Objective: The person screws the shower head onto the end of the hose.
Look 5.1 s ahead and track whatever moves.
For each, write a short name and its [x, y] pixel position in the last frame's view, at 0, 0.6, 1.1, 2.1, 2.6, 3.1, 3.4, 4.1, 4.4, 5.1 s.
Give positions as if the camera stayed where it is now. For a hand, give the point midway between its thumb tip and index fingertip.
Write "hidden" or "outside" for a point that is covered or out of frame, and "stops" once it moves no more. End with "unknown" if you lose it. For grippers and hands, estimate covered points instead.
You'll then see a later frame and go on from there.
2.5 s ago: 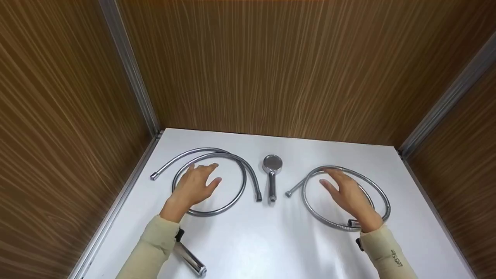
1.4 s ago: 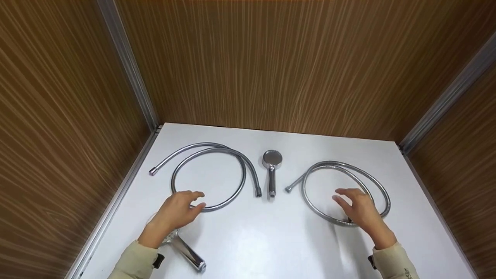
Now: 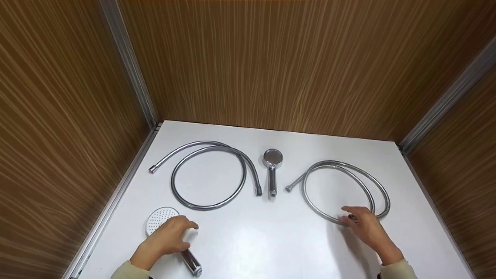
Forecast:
large chrome shower head with white face: [165, 222] [167, 217] [166, 217] [166, 218] [169, 218] [180, 212] [190, 206] [211, 197] [220, 196] [234, 201]
coiled silver metal shower hose: [346, 192] [346, 192] [346, 192] [346, 193] [343, 192] [341, 192] [340, 192] [337, 193] stops
left hand: [196, 236] [185, 242] [190, 244] [201, 246] [210, 235] [223, 227] [233, 218] [257, 205] [266, 204] [281, 209]
right hand: [346, 211] [349, 214] [351, 215] [356, 217] [351, 214] [344, 211] [340, 212] [331, 211] [327, 210] [321, 211]

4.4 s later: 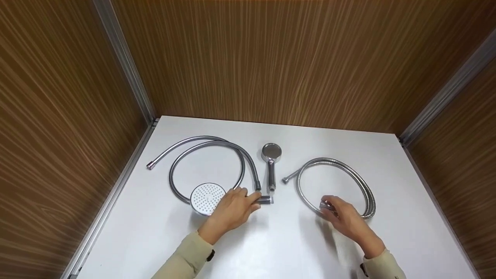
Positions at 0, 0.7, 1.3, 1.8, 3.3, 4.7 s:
large chrome shower head with white face: [209, 198] [225, 201] [237, 199] [242, 200] stops
left hand: [264, 199] [280, 204] [288, 207] [293, 211] stops
right hand: [326, 204] [319, 205] [316, 207] [313, 207] [309, 210] [309, 209]

